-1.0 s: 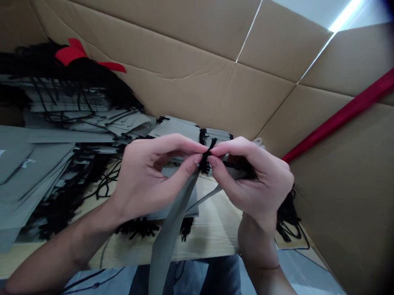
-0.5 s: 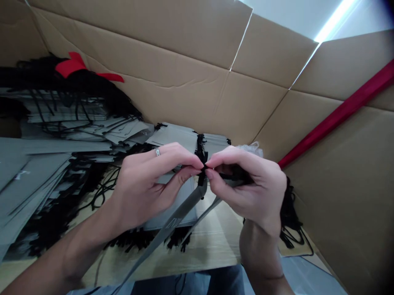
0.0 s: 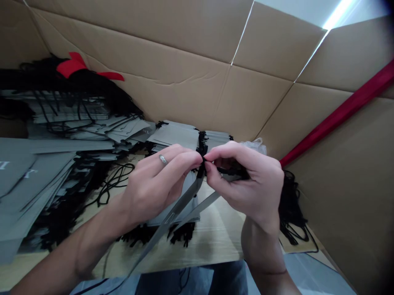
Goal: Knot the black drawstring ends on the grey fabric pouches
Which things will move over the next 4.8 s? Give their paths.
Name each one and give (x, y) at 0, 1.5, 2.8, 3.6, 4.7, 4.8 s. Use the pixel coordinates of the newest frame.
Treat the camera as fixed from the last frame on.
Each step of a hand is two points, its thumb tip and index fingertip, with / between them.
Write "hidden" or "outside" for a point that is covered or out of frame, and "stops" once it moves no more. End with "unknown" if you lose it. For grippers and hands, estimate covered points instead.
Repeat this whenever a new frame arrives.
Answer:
grey INTEX drawstring pouch: (169, 220) (164, 233) (178, 232) (172, 230) (176, 225) (181, 230)
grey INTEX drawstring pouch: (203, 205) (200, 216) (203, 201) (214, 189) (216, 197) (217, 201)
left hand: (191, 161)/(201, 166) (195, 184)/(197, 186) (206, 168)/(205, 171) (194, 164)/(204, 159) (193, 164)/(204, 166) (193, 165)/(203, 166)
right hand: (211, 163)/(206, 163) (209, 174)/(206, 176) (208, 161)/(211, 163) (208, 161)/(213, 150) (206, 165)/(207, 164) (200, 170)/(206, 161)

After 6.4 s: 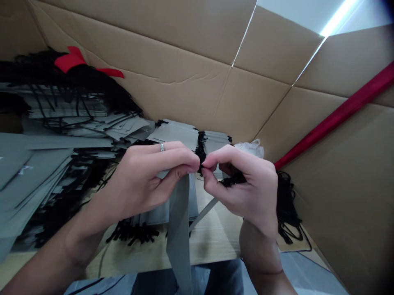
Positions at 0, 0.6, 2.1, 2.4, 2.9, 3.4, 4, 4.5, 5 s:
grey INTEX drawstring pouch: (179, 225) (175, 230) (168, 221) (160, 227) (173, 208) (167, 250) (156, 240) (150, 253) (151, 254)
grey INTEX drawstring pouch: (205, 211) (211, 209) (218, 226) (214, 218) (210, 216) (220, 233) (223, 220) (233, 213) (222, 217)
left hand: (187, 164)/(198, 173) (195, 171)/(195, 175) (183, 182)/(183, 200) (195, 172)/(200, 176) (187, 171)/(188, 185) (200, 180)/(184, 201) (201, 165)/(196, 181) (203, 169)/(205, 181) (202, 167)/(203, 181)
right hand: (209, 168)/(205, 172) (205, 170)/(206, 170) (197, 191)/(211, 186) (198, 184)/(207, 176) (197, 181)/(202, 174) (199, 193)/(205, 176) (234, 177)/(231, 156) (222, 171)/(238, 158) (217, 167)/(230, 155)

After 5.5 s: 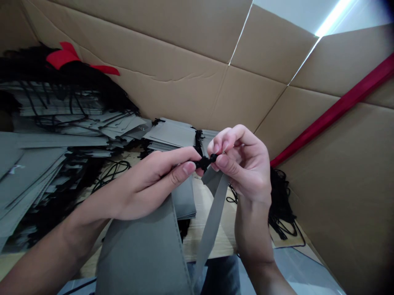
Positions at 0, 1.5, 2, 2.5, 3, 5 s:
grey INTEX drawstring pouch: (145, 250) (172, 210) (169, 220) (167, 225) (167, 242) (181, 191)
grey INTEX drawstring pouch: (215, 213) (206, 212) (210, 214) (212, 210) (206, 228) (217, 209)
left hand: (197, 167)/(197, 180) (192, 167)/(190, 178) (194, 169)/(189, 179) (197, 172)/(195, 183) (198, 173)/(200, 189) (178, 167)/(179, 168)
right hand: (211, 164)/(225, 153) (197, 155)/(202, 166) (198, 157)/(204, 160) (188, 168)/(208, 183) (201, 149)/(210, 177) (182, 170)/(187, 163)

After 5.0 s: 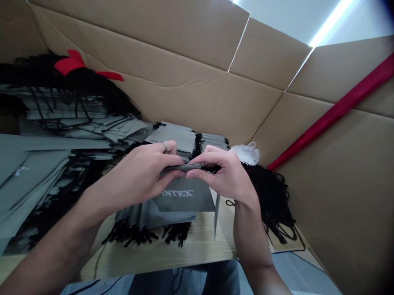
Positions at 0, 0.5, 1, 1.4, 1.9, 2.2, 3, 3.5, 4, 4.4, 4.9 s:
grey INTEX drawstring pouch: (182, 193) (179, 197) (179, 199) (183, 200) (187, 187) (187, 192) (184, 195) (191, 191) (185, 195) (170, 215) (172, 207)
grey INTEX drawstring pouch: (217, 211) (217, 209) (225, 205) (225, 213) (236, 210) (236, 219) (236, 215) (235, 218) (229, 220) (228, 216) (224, 215)
left hand: (179, 171)/(180, 171) (193, 165)/(196, 161) (192, 165)/(198, 160) (194, 163)/(193, 152) (190, 166)/(195, 167) (185, 176)/(189, 180) (184, 176)/(186, 183) (189, 170)/(194, 174) (192, 174)/(189, 184) (189, 174)/(189, 174) (187, 172)/(190, 173)
right hand: (183, 173)/(188, 167) (192, 163)/(197, 158) (199, 159)/(206, 152) (199, 160)/(201, 160) (202, 166)/(200, 167) (198, 175)/(195, 179) (200, 176)/(198, 179) (204, 169)/(201, 173) (204, 167)/(198, 174) (203, 171)/(202, 174) (201, 168)/(200, 173)

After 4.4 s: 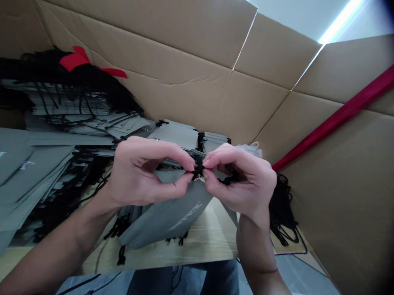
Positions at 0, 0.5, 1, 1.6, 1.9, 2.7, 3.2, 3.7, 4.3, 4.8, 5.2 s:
grey INTEX drawstring pouch: (172, 213) (175, 205) (179, 204) (182, 198) (182, 203) (186, 197) (179, 199) (171, 206) (165, 210) (164, 212) (164, 214)
grey INTEX drawstring pouch: (231, 216) (228, 215) (234, 219) (236, 216) (237, 216) (234, 208) (234, 212) (234, 214) (226, 207) stops
left hand: (192, 172)/(192, 172) (190, 170)/(193, 171) (201, 164)/(203, 158) (201, 168)/(205, 162) (200, 169)/(202, 164) (202, 175)/(202, 167) (193, 167)/(194, 172) (189, 175)/(188, 189) (190, 174)/(191, 182) (194, 179)/(191, 185) (197, 181)/(195, 182)
right hand: (207, 170)/(206, 172) (204, 166)/(203, 171) (204, 162)/(207, 158) (203, 161)/(205, 164) (202, 160)/(205, 163) (205, 159)/(204, 162) (196, 174)/(199, 160) (193, 183)/(199, 180) (194, 177)/(199, 165) (199, 170)/(200, 167) (195, 176)/(195, 173)

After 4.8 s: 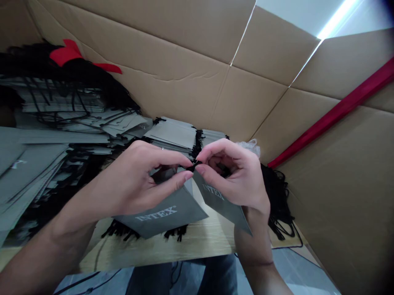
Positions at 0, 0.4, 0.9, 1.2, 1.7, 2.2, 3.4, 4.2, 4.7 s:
grey INTEX drawstring pouch: (160, 210) (160, 212) (179, 202) (180, 214) (159, 215) (148, 237) (159, 207) (180, 191) (183, 187)
grey INTEX drawstring pouch: (222, 202) (223, 204) (233, 215) (235, 219) (225, 208) (217, 209) (221, 200) (223, 203) (227, 208)
left hand: (191, 175)/(188, 182) (194, 178)/(192, 179) (178, 164)/(186, 179) (183, 164)/(186, 176) (188, 166)/(190, 174) (178, 184)/(165, 202) (191, 156)/(197, 152) (189, 154)/(187, 171) (196, 155)/(195, 154)
right hand: (196, 167)/(197, 164) (192, 173)/(192, 169) (188, 176)/(195, 173) (191, 172)/(194, 173) (190, 170)/(194, 171) (189, 209)/(193, 187) (224, 162)/(227, 158) (201, 153)/(198, 155) (204, 159)/(202, 159)

